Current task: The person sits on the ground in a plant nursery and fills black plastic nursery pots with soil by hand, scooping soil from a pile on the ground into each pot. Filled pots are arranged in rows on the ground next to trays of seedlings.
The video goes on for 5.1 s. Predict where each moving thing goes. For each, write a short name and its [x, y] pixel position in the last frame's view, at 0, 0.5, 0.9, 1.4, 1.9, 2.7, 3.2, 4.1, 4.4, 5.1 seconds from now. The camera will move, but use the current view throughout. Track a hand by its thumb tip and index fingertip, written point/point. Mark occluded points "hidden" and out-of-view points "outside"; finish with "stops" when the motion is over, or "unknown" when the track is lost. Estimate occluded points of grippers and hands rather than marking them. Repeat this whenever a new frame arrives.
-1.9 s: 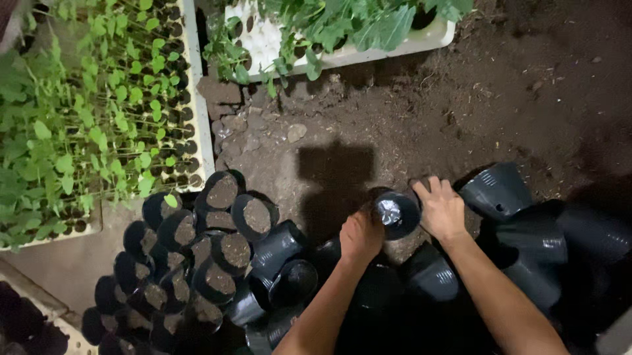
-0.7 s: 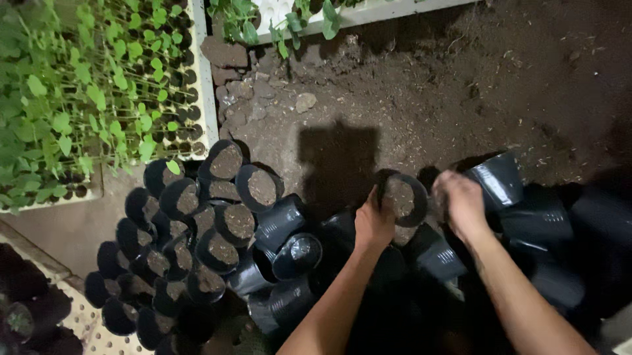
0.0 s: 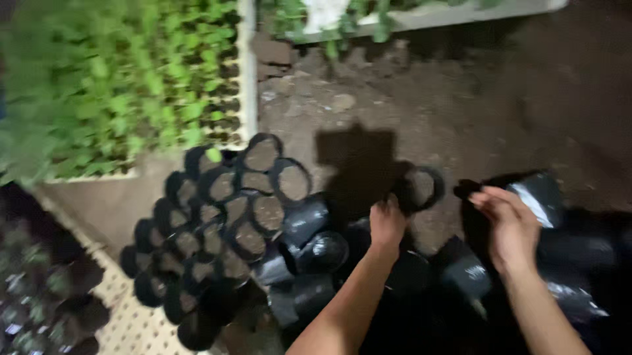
black plastic nursery pot: [421, 188] [279, 137] [284, 139] stops
black plastic nursery pot: hidden [363, 232] [368, 227] [369, 201] [381, 192] [395, 226] [406, 209] [428, 209] [425, 203] [422, 202]
left hand: [392, 195]/[400, 205] [290, 146]/[301, 141] [368, 225]/[371, 204] [362, 196]/[351, 186] [369, 186]/[372, 170] [378, 232]/[385, 217] [390, 216]/[384, 204] [411, 220]/[399, 191] [413, 211]/[396, 186] [405, 208]/[394, 196]
right hand: [492, 197]/[484, 187] [433, 212]/[424, 194] [385, 243]/[380, 233] [400, 208]/[396, 174] [422, 159]/[433, 116] [382, 170]/[376, 148] [423, 173]/[443, 141] [497, 183]/[470, 180] [483, 175]/[463, 177] [436, 197]/[454, 186]

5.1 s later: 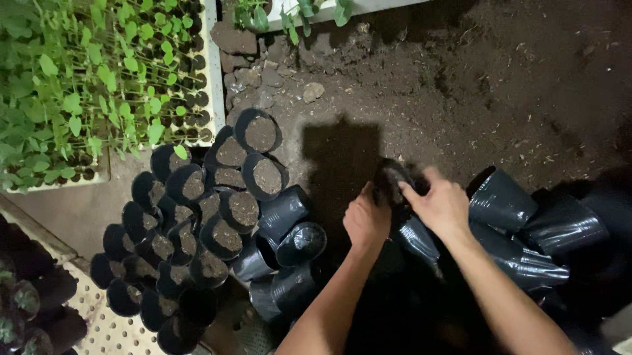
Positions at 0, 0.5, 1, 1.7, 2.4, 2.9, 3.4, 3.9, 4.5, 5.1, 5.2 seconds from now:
black plastic nursery pot: [397, 184] [390, 188] [385, 184] [288, 144] [284, 141] stops
black plastic nursery pot: hidden hidden hidden hidden hidden [401, 215] [370, 198] [389, 193] [420, 196] [411, 202] [411, 199]
left hand: [381, 191]/[370, 181] [379, 198]/[360, 179] [364, 189]/[358, 183] [293, 159]/[302, 154] [435, 123]/[416, 111] [383, 214]/[383, 196] [341, 208]/[347, 199] [368, 198]/[368, 183] [395, 210]/[392, 204] [390, 196]/[385, 198] [391, 205]/[381, 184]
right hand: [409, 178]/[426, 166] [413, 186]/[415, 162] [401, 156]/[399, 156] [398, 187]/[393, 179] [452, 175]/[446, 170] [389, 235]/[406, 238] [389, 186]/[391, 166] [396, 159]/[396, 140] [478, 158]/[462, 166] [431, 199]/[444, 179] [423, 212]/[437, 199]

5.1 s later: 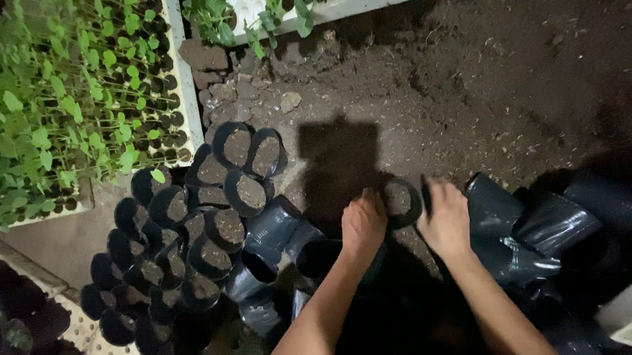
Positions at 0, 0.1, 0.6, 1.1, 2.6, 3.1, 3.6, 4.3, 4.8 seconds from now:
black plastic nursery pot: [399, 202] [399, 200] [395, 198] [400, 195] [297, 146] stops
black plastic nursery pot: hidden hidden hidden hidden [372, 217] [412, 206] [421, 208] [407, 215] [406, 213]
left hand: [377, 198]/[372, 201] [379, 208]/[367, 188] [378, 200]/[376, 195] [384, 203]/[379, 206] [350, 200]/[349, 201] [393, 200]/[388, 194] [405, 207]/[394, 209] [390, 212]/[385, 199] [391, 211]/[389, 210]
right hand: [417, 199]/[428, 178] [411, 213]/[425, 197] [440, 171]/[422, 182] [436, 192]/[428, 182] [406, 200]/[389, 167] [428, 190]/[433, 162] [486, 174]/[467, 179] [429, 203]/[439, 190] [437, 186]/[427, 175]

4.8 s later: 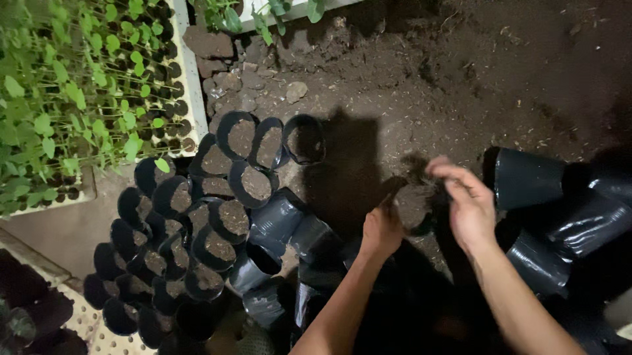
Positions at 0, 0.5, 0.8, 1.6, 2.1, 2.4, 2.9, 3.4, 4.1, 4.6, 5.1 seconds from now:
black plastic nursery pot: [412, 207] [292, 181] [288, 175] stops
black plastic nursery pot: hidden [364, 251] [368, 249] [369, 210] [397, 209] [400, 210] [410, 207] [399, 212] [393, 208] [401, 203] [332, 147]
left hand: [396, 205]/[394, 204] [290, 194]/[300, 182] [347, 189]/[347, 191] [346, 195]/[341, 194] [370, 196]/[364, 199] [372, 199]/[366, 198] [391, 201]/[385, 201] [383, 204]/[376, 193] [381, 210]/[372, 197] [378, 204]/[378, 208] [334, 186]/[349, 195]
right hand: [445, 180]/[435, 169] [452, 187]/[449, 173] [379, 251]/[387, 243] [378, 171]/[362, 140] [422, 137]/[437, 108] [410, 172]/[431, 140] [475, 152]/[452, 160] [433, 176]/[460, 147] [444, 185]/[436, 182] [439, 187]/[458, 165] [377, 223]/[372, 217]

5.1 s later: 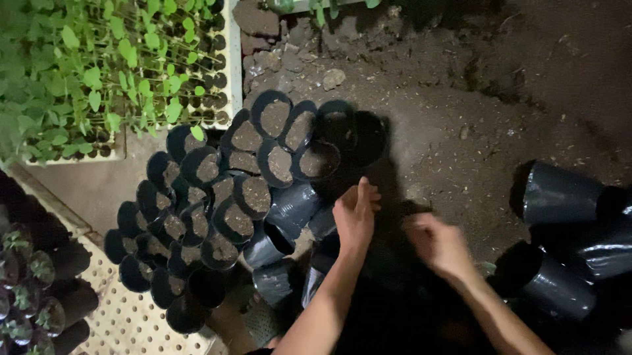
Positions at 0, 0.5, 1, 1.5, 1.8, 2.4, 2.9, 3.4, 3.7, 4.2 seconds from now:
black plastic nursery pot: [326, 225] [360, 209] [383, 222] [440, 216] [446, 213] [445, 210] [443, 208] [443, 207] [410, 202] [343, 182]
left hand: [362, 178]/[375, 190] [372, 198]/[350, 183] [358, 206]/[359, 197] [409, 213]/[409, 186] [420, 208]/[420, 186] [428, 216]/[420, 200] [418, 218]/[413, 194] [418, 210]/[413, 195] [389, 211]/[390, 197] [285, 204]/[284, 206]
right hand: [401, 221]/[396, 214] [363, 234]/[368, 234] [423, 238]/[424, 208] [460, 146]/[474, 120] [474, 171]/[483, 155] [464, 193]/[453, 190] [476, 200]/[482, 202] [481, 187]/[464, 186] [491, 197]/[479, 192] [428, 209]/[417, 203]

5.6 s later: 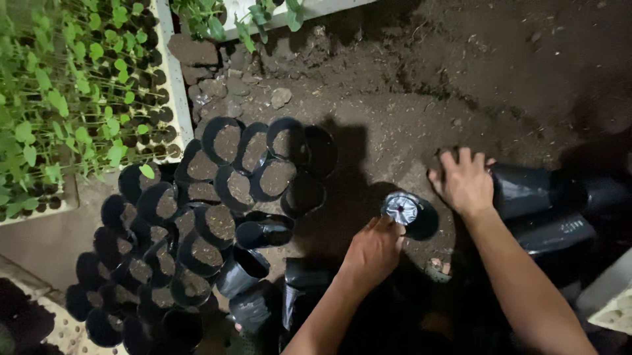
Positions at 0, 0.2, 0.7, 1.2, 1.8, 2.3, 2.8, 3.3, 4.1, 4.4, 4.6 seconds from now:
black plastic nursery pot: [409, 215] [405, 209] [409, 207] [402, 215] [401, 214] [400, 206] [270, 218] [266, 217] [259, 215] stops
black plastic nursery pot: [265, 231] [265, 231] [265, 231] [265, 231] [265, 231] [265, 231] [170, 238] [297, 210] [384, 226] [389, 217] [397, 216]
left hand: [401, 240]/[399, 233] [397, 235]/[396, 230] [399, 234]/[401, 227] [383, 224]/[372, 210] [390, 220]/[375, 200] [270, 234]/[280, 233] [178, 250]/[184, 237] [287, 233]/[292, 222] [364, 235]/[360, 228] [379, 217]/[368, 198] [384, 214]/[374, 198]
right hand: [427, 164]/[440, 139] [426, 167]/[434, 153] [425, 172]/[413, 179] [428, 214]/[437, 197] [432, 194]/[419, 188] [411, 208]/[405, 206] [271, 220]/[258, 215] [358, 253]/[349, 220] [418, 195]/[433, 172] [426, 217]/[428, 188] [453, 174]/[440, 182]

